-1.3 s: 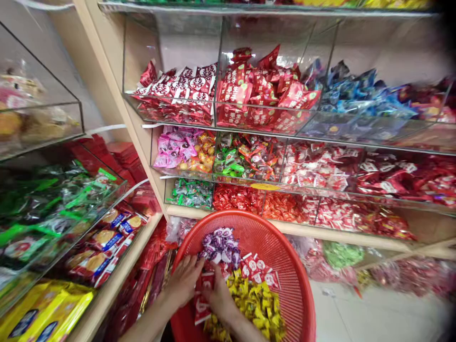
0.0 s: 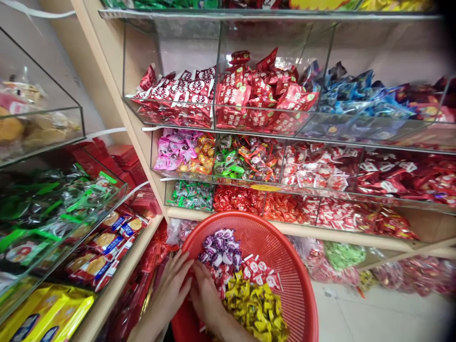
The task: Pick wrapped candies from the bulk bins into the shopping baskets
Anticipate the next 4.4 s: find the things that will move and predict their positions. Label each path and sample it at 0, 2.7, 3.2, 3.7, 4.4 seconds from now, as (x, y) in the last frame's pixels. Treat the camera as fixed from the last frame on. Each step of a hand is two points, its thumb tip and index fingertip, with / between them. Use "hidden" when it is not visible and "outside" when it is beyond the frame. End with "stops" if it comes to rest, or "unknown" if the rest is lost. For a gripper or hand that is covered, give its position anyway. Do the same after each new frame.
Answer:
bunch of red-and-white candy packets: (254, 268) (269, 269) (273, 259) (215, 235) (204, 239)
bunch of red-and-white candy packets: (271, 279) (290, 259) (300, 260) (248, 259) (216, 255)
left hand: (188, 277)/(194, 261) (271, 289)/(263, 258) (279, 263)/(270, 253) (222, 242)/(216, 235) (206, 239)/(203, 239)
right hand: (195, 285)/(188, 262) (284, 256)/(288, 241) (291, 255)/(299, 242) (249, 252)/(253, 241) (215, 258)/(219, 240)

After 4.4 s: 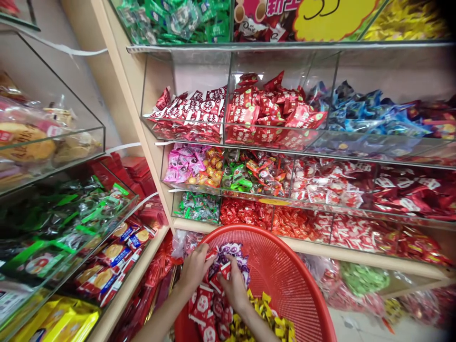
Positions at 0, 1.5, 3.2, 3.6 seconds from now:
bunch of red-and-white candy packets: (211, 254) (189, 259) hidden hidden
bunch of red-and-white candy packets: (223, 272) (208, 266) hidden hidden
pile of yellow candies: (265, 321) (265, 321) outside outside
left hand: (213, 254)/(210, 253) (189, 261)/(187, 260) (272, 324)/(265, 296) (267, 332)/(266, 307)
right hand: (223, 275)/(226, 255) (204, 267)/(212, 249) (265, 321)/(256, 305) (265, 332)/(259, 312)

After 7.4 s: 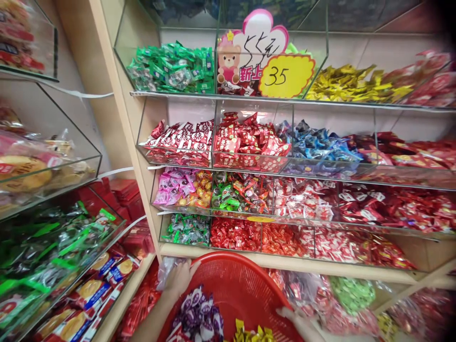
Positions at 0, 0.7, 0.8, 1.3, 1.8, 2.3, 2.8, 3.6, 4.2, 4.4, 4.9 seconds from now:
pile of yellow candies: (253, 333) (253, 333) (253, 333) (253, 333) (253, 333) (253, 333) (253, 333) (231, 334) (241, 315) stops
small red wrapped candy: hidden hidden hidden hidden (234, 235) (234, 241) (219, 287) (214, 295) stops

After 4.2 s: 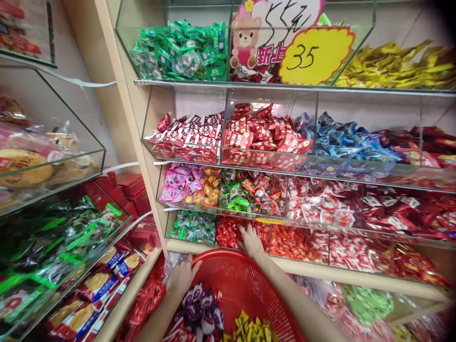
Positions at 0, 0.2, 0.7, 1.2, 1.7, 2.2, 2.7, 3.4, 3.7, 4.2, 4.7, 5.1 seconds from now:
handful of red wrapped candies: hidden hidden (243, 233) (228, 261) (228, 290) (225, 294) stops
handful of red wrapped candies: hidden hidden hidden hidden hidden hidden hidden hidden hidden (232, 234) (245, 229) (239, 268)
right hand: (241, 240)/(239, 225) (241, 238)/(236, 227) (243, 234)/(239, 226) (226, 264)/(222, 253) (231, 298)/(226, 290) (228, 285)/(225, 269) (230, 235)/(236, 222) (223, 241)/(223, 227) (227, 239)/(225, 229) (231, 240)/(228, 233) (240, 224)/(241, 221) (237, 264)/(236, 262)

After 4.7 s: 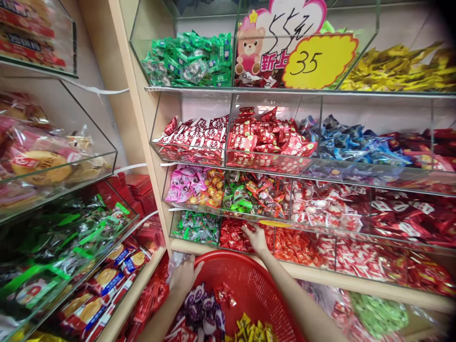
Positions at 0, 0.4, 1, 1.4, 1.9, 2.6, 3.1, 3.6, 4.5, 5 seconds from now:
handful of red wrapped candies: (249, 231) (242, 270) (234, 279) (227, 296) (227, 296) (227, 296) (227, 296) (227, 296) hidden hidden
handful of red wrapped candies: hidden hidden hidden hidden (235, 240) (235, 240) (240, 239) (245, 238) (234, 287) (228, 297)
right hand: (243, 226)/(245, 223) (240, 266)/(239, 263) (230, 279)/(231, 277) (233, 241)/(240, 235) (233, 243)/(235, 242) (233, 243)/(233, 242) unknown

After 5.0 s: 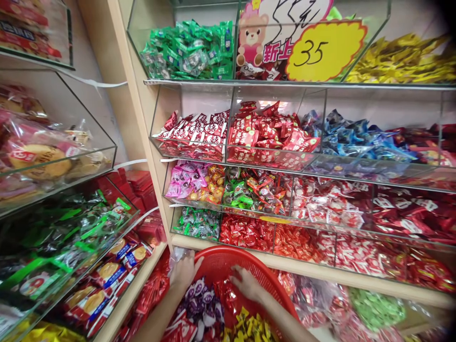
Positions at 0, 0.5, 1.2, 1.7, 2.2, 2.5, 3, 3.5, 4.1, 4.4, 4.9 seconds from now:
handful of red wrapped candies: hidden hidden hidden (233, 230) (239, 246) (231, 281) (232, 275) (221, 284) stops
right hand: (231, 276)/(230, 271) (232, 236)/(230, 222) (231, 234)/(228, 225) (234, 234)/(229, 226) (241, 241)/(238, 238) (225, 272)/(228, 274) (226, 271)/(227, 271) (222, 272)/(224, 267) (239, 233)/(243, 228) (237, 231)/(247, 224) (246, 230)/(246, 225)

